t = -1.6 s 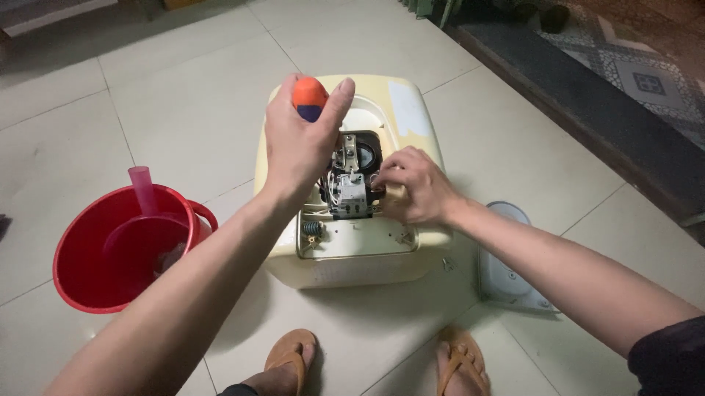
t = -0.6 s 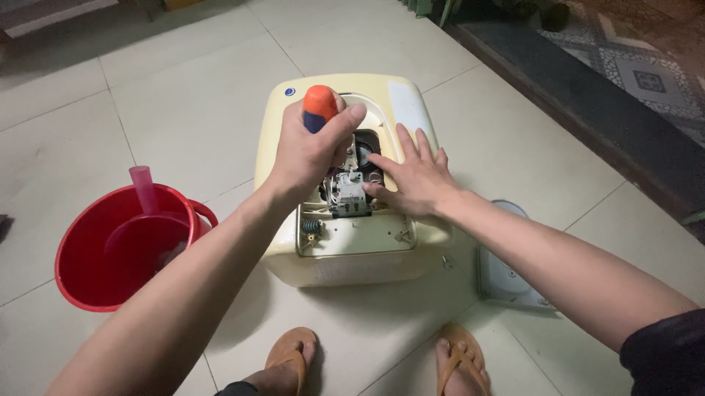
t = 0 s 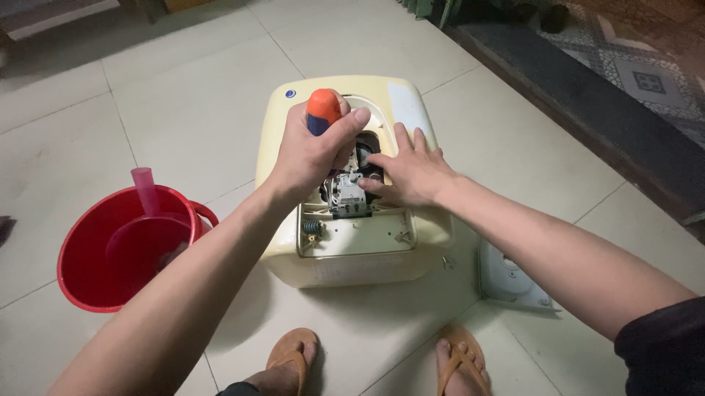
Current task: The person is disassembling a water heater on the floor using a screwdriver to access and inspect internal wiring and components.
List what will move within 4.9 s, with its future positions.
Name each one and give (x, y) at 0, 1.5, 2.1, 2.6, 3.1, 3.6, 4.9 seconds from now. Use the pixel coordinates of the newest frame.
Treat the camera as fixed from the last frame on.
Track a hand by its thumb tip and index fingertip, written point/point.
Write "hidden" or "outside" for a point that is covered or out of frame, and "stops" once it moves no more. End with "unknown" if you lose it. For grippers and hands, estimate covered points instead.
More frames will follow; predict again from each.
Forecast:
orange and blue screwdriver: (323, 123) (323, 123) (338, 135) (338, 136) (325, 130) (340, 138) (325, 130)
left hand: (366, 111)/(348, 128) (367, 116)/(349, 129) (378, 132)/(361, 136) (378, 142)/(361, 143) (361, 142)/(346, 140) (368, 152)/(368, 142) (361, 123)/(352, 128)
right hand: (365, 189)/(368, 160) (355, 178)/(368, 166) stops

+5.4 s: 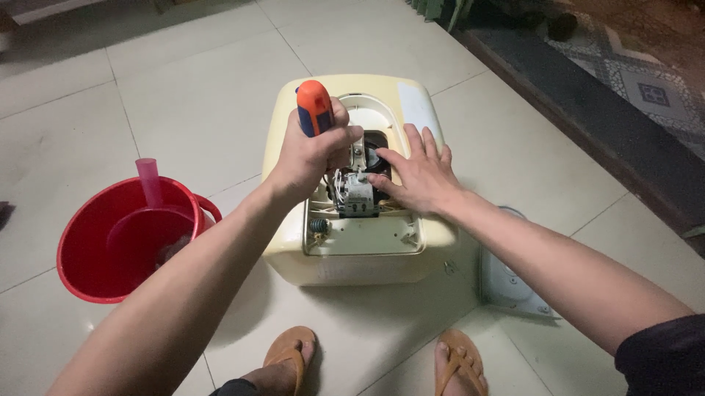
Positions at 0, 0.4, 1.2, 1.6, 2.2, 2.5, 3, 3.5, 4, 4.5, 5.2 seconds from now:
orange and blue screwdriver: (318, 124) (327, 124) (314, 131) (302, 144) (313, 153) (327, 162) (315, 143) (337, 144) (325, 145) (320, 145) (295, 146)
left hand: (362, 131)/(342, 130) (365, 120)/(349, 130) (357, 128)/(337, 149) (313, 70)/(297, 96) (346, 118)/(323, 130) (363, 149)/(344, 146) (340, 77)/(324, 96) (367, 112)/(357, 117) (357, 114)/(344, 112) (349, 108)/(337, 111) (310, 106)/(298, 110)
right hand: (366, 177)/(380, 155) (366, 177)/(380, 154) (366, 177)/(380, 156) (370, 175)/(375, 151) (367, 178)/(380, 156) (367, 178)/(378, 153) (338, 220)/(343, 206) (343, 213)/(349, 205) (342, 210)/(345, 200) (340, 208)/(345, 196) (356, 215)/(336, 191)

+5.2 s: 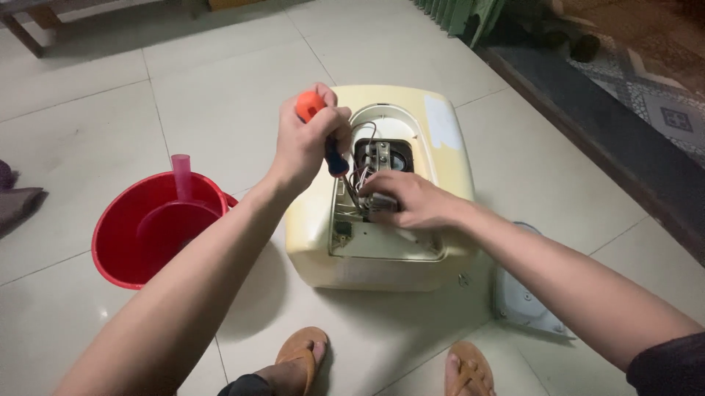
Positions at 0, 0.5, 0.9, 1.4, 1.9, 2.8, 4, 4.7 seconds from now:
orange and blue screwdriver: (332, 152) (243, 124) (250, 131) (313, 138) (333, 147) (370, 158) (326, 151) (271, 206)
left hand: (349, 115)/(337, 119) (222, 66)/(221, 90) (225, 91)/(231, 110) (309, 118)/(290, 122) (337, 153)/(319, 183) (348, 191)/(359, 180) (328, 182)/(336, 165) (274, 215)/(283, 208)
right hand: (382, 220)/(361, 197) (375, 228)/(357, 215) (370, 226)/(356, 214) (369, 228)/(358, 212) (365, 233)/(355, 190) (374, 219)/(373, 171) (364, 205)/(363, 160) (366, 212)/(368, 169)

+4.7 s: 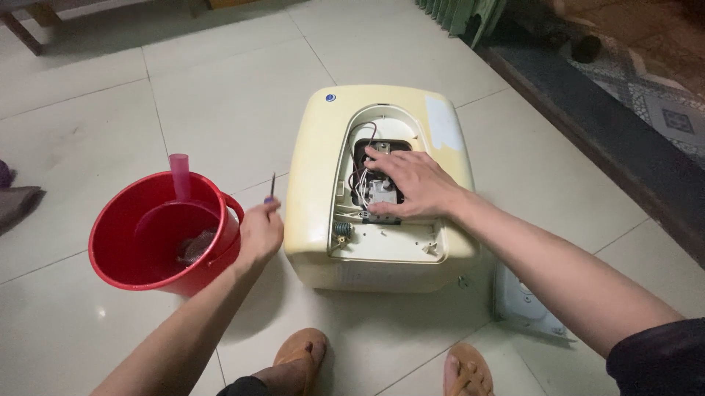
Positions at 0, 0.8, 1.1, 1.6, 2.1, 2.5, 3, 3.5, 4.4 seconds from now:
orange and blue screwdriver: (269, 205) (257, 306) (269, 290) (262, 312) (272, 297) stops
left hand: (272, 213)/(281, 206) (258, 335)/(263, 310) (270, 319)/(267, 323) (261, 319)/(259, 324) (282, 172)/(284, 183) (352, 142)/(336, 128) stops
right hand: (365, 211)/(367, 168) (530, 227)/(532, 225) (547, 283)/(543, 281) (527, 295)/(527, 281) (528, 277)/(523, 276) (532, 277)/(523, 274) (529, 270)/(526, 271) (526, 269)/(523, 270) (524, 271)/(531, 268)

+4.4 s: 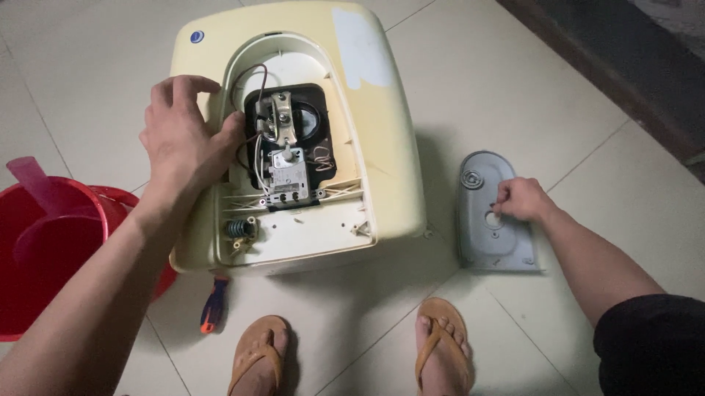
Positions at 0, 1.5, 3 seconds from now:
right hand: (495, 212)/(503, 207) (392, 202)/(374, 167) (519, 249)/(520, 242)

